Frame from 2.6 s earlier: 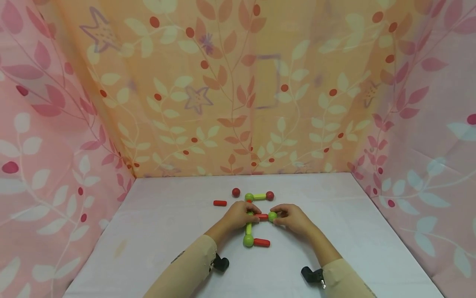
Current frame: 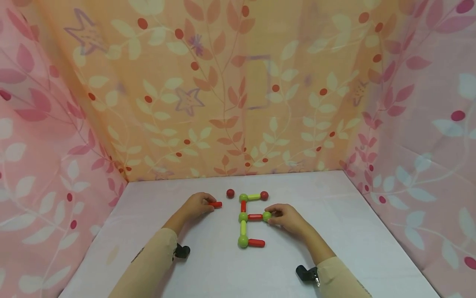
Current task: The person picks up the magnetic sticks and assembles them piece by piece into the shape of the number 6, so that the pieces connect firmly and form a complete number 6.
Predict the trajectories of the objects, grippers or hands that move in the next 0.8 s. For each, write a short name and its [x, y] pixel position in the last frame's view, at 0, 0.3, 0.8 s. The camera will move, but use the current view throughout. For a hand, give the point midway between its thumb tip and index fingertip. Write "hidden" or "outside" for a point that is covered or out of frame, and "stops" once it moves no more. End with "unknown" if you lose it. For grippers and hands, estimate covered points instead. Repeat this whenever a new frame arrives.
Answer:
red magnetic stick: [216, 204] [221, 203] [239, 212]
left hand: [213, 207] [218, 206] [237, 215]

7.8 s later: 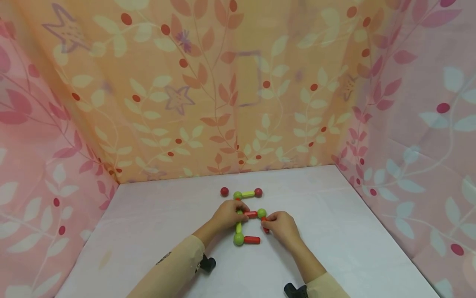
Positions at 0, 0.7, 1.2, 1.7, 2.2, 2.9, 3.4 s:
left hand: [248, 217] [248, 216] [250, 218] [251, 236] [250, 242] stops
right hand: [264, 225] [263, 225] [264, 225] [264, 225] [265, 226] [260, 214] [235, 184]

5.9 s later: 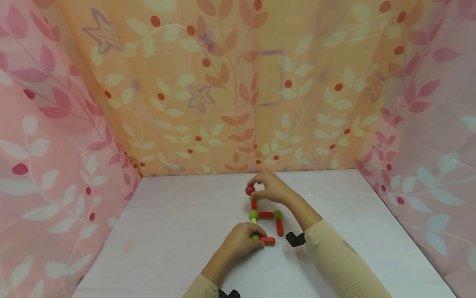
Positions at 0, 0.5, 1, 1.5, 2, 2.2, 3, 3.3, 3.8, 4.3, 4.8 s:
red magnetic ball: [250, 190] [262, 205] [276, 223] [279, 234] [282, 239] stops
right hand: [249, 192] [261, 207] [275, 225] [279, 236] [282, 243] [282, 243] [282, 228] [280, 228] [279, 230] stops

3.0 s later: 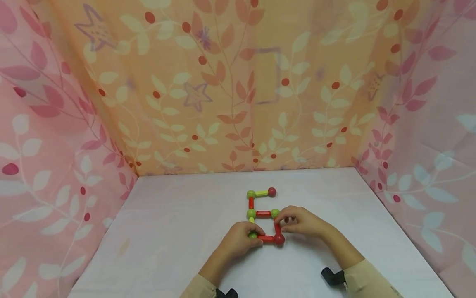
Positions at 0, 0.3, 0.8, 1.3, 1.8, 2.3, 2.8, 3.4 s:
right hand: [279, 227] [277, 227] [276, 229] [277, 232] [276, 231] [278, 234] [277, 233] [281, 218]

